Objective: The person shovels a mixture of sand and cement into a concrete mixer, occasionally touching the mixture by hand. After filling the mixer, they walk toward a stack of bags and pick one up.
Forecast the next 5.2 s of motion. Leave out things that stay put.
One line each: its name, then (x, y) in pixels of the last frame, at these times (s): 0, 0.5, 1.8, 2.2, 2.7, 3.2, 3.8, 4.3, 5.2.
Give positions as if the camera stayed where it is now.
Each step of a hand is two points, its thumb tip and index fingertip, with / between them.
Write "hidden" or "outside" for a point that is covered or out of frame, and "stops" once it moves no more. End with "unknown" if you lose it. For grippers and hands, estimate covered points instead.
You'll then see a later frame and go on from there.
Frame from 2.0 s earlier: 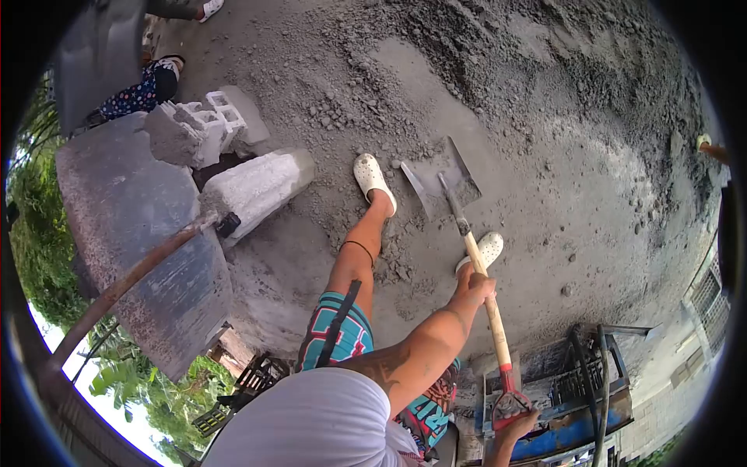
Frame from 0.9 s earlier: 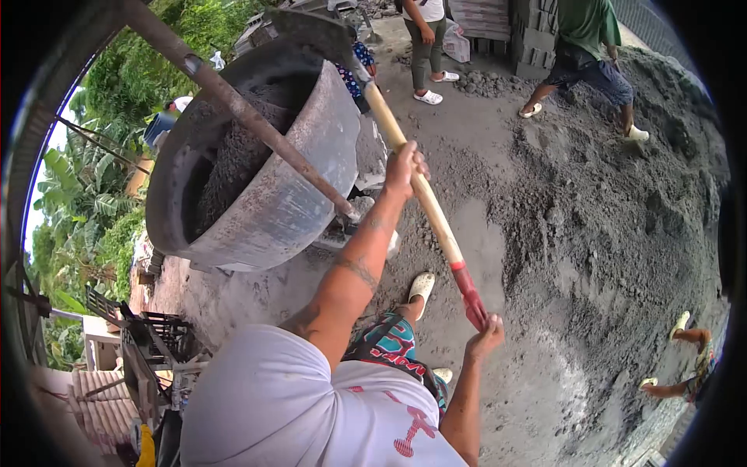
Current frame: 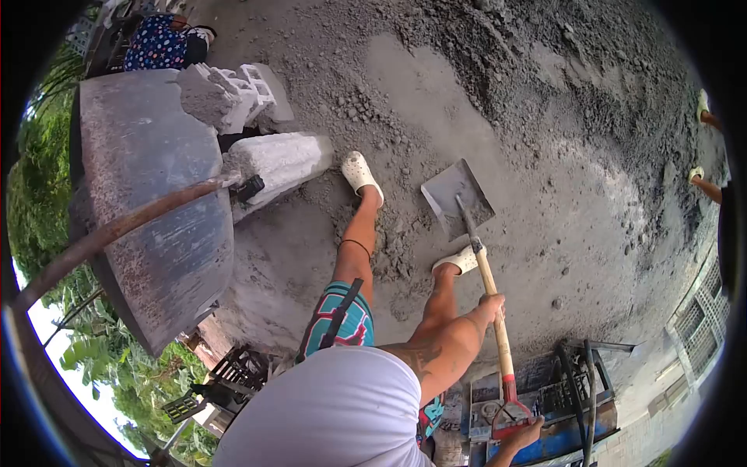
shovel with wooden shaft and red grip: (488, 283) (363, 123) (149, 375) (517, 339) (537, 312) (512, 304) (508, 156) (526, 153) (87, 352)
left hand: (505, 297)/(503, 300) (382, 126)/(381, 127) (113, 215)/(123, 240) (514, 265)/(508, 268) (528, 289)/(522, 293) (514, 308)/(512, 310) (510, 158)/(512, 159) (527, 148)/(525, 152) (63, 259)/(69, 252)
right hand: (546, 418)/(530, 420) (453, 213)/(439, 222) outside/(462, 450) (514, 460)/(523, 454) (504, 441)/(498, 438) (509, 438)/(502, 437) (523, 325)/(517, 320) (557, 364)/(551, 363) outside

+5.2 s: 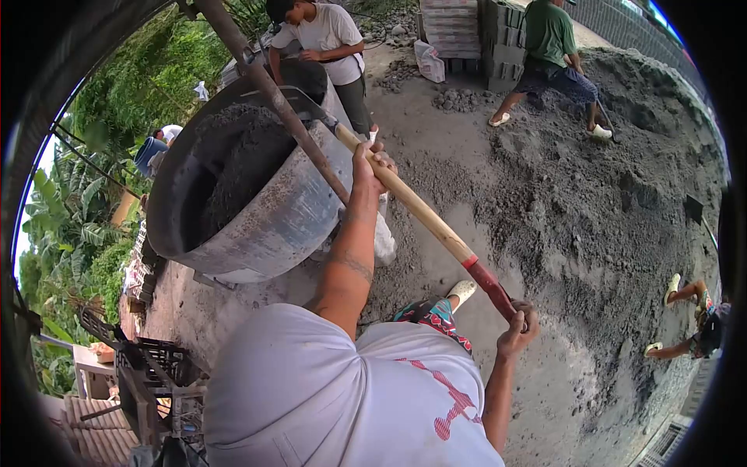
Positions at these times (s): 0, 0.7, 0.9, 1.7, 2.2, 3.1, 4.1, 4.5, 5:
shovel with wooden shaft and red grip: (383, 173) (494, 346) (490, 385) (506, 277) (510, 302) (468, 301) (497, 229) (563, 214) (556, 212)
left hand: (371, 141)/(378, 145) (491, 355)/(489, 355) (488, 398)/(487, 398) (504, 280)/(504, 281) (511, 304)/(510, 305) (480, 297)/(477, 301) (505, 218)/(503, 224) (568, 210)/(566, 217) (554, 228)/(551, 231)
right hand: (521, 312)/(516, 310) (455, 462)/(449, 460) outside (492, 354)/(488, 350) (478, 417)/(473, 414) (494, 442)/(482, 441) (546, 360)/(536, 356) (581, 315)/(575, 314) (589, 254)/(583, 259)

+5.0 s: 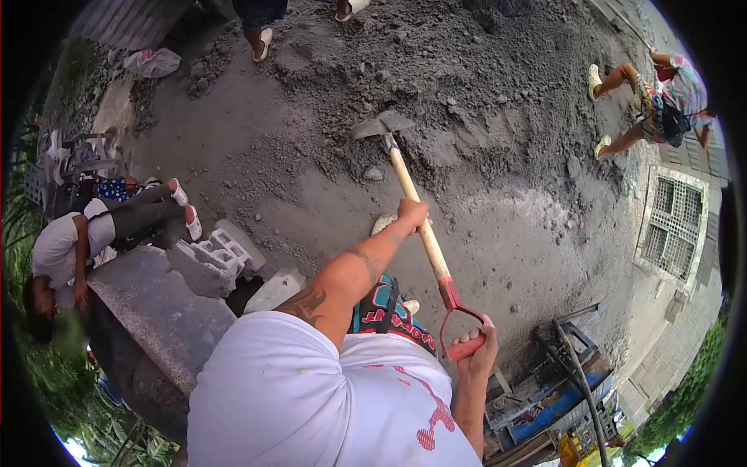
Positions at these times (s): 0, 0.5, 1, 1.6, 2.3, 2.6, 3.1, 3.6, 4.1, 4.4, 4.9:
shovel with wooden shaft and red grip: (417, 212) (425, 219) (451, 253) (460, 270) (541, 341) (551, 352) (571, 381) (545, 343) (608, 172) (592, 51) outside
grey stone: (372, 174) (372, 174) (390, 174) (457, 215) (535, 309) (476, 249) (476, 249) (476, 249) (476, 249) hidden hidden
left hand: (425, 208)/(422, 208) (434, 216)/(429, 216) (459, 253)/(452, 254) (455, 258)/(451, 257) (537, 340)/(530, 339) (541, 327)/(542, 310) (567, 389)/(594, 363) (562, 381)/(565, 366) (622, 261)/(628, 246) (596, 90)/(600, 87) outside
right hand: (489, 324)/(483, 314) (525, 320)/(515, 312) (538, 354)/(530, 344) (513, 316)/(511, 312) (558, 402)/(556, 398) (561, 382)/(559, 380) (590, 374)/(582, 372) (541, 338)/(525, 337) (579, 169)/(570, 171) (614, 89)/(597, 82) outside

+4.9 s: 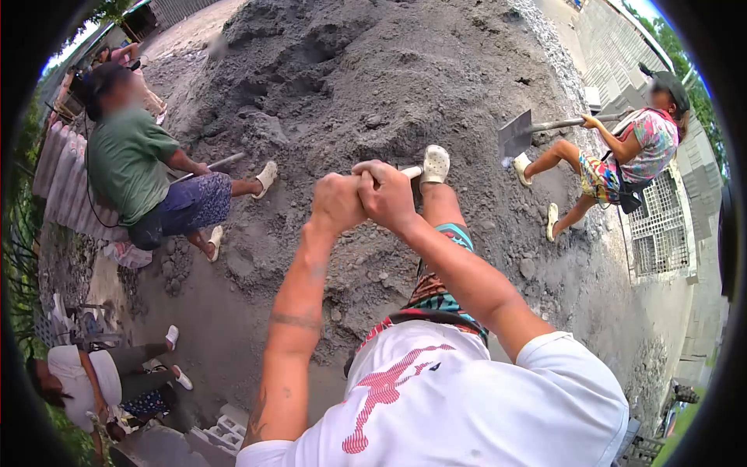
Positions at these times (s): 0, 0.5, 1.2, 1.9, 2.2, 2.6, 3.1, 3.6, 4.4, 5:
shovel with wooden shaft and red grip: (409, 173) (436, 225) (436, 225) (482, 278) (485, 314) (487, 341) (380, 419) outside (399, 436) (543, 315)
left hand: (373, 199)/(366, 196) (438, 303)/(436, 299) (435, 289)/(434, 288) (490, 316)/(483, 304) (477, 296)/(474, 301) (484, 331)/(484, 334) (371, 405)/(373, 408) outside (374, 392)/(374, 393) (528, 307)/(524, 303)
right hand: (367, 174)/(359, 169) (450, 289)/(442, 274) (442, 280)/(451, 272) (519, 353)/(513, 357) (541, 382)/(533, 388) (569, 383)/(562, 391) (508, 393)/(505, 403) outside (511, 458)/(518, 444) (556, 370)/(554, 375)

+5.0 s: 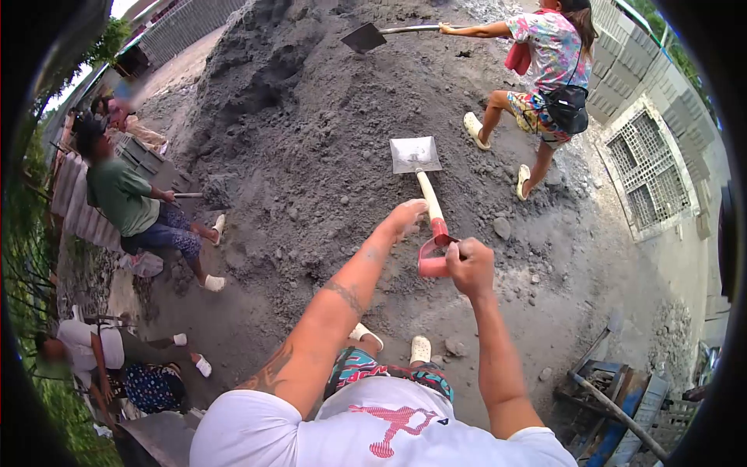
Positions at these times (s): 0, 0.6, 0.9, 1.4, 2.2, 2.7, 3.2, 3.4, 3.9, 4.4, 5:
shovel with wooden shaft and red grip: (431, 201) (334, 124) (347, 98) (347, 130) (446, 208) (459, 263) (368, 333) (270, 369) outside (266, 383) (426, 235)
left hand: (427, 205)/(430, 208) (326, 162)/(323, 161) (328, 121)/(323, 119) (319, 164)/(318, 165) (460, 221)/(454, 208) (459, 253)/(458, 256) (365, 321)/(366, 325) (258, 361)/(262, 363) outside (258, 365)/(262, 368) (418, 223)/(425, 221)
right hand: (452, 249)/(456, 257) (320, 142)/(317, 133) (322, 110)/(319, 104) (324, 159)/(339, 148) (489, 275)/(487, 278) (539, 333)/(531, 337) (507, 317)/(506, 329) (392, 308)/(391, 318) outside/(198, 463) (376, 346)/(373, 347) (481, 307)/(485, 316)

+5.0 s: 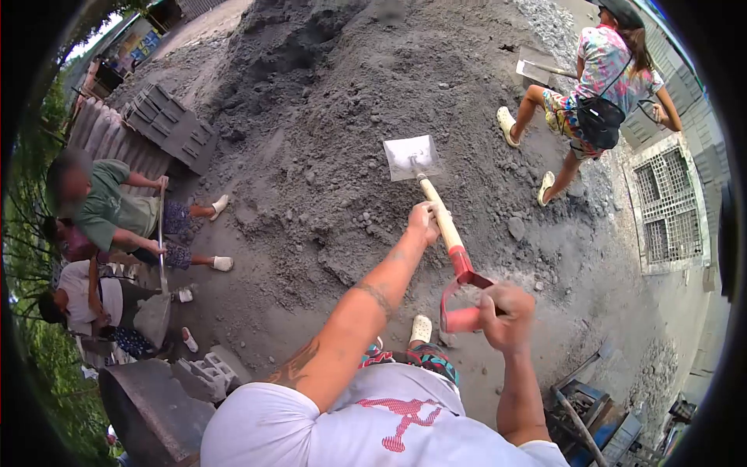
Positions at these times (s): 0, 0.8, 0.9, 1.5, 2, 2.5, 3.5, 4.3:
shovel with wooden shaft and red grip: (440, 215) (346, 84) (349, 87) (382, 158) (452, 208) (462, 254) (141, 415) (393, 368)
left hand: (434, 203)/(441, 202) (338, 112)/(332, 113) (338, 113)/(332, 112) (374, 229)/(374, 215) (458, 219)/(450, 211) (458, 252)/(458, 254) (135, 402)/(139, 395) (387, 336)/(388, 336)
right hand: (485, 299)/(486, 310) (329, 101)/(324, 97) (332, 104)/(328, 101) (384, 216)/(385, 217) (501, 279)/(500, 282) (542, 323)/(540, 325) (181, 420)/(179, 409) (518, 406)/(519, 383)

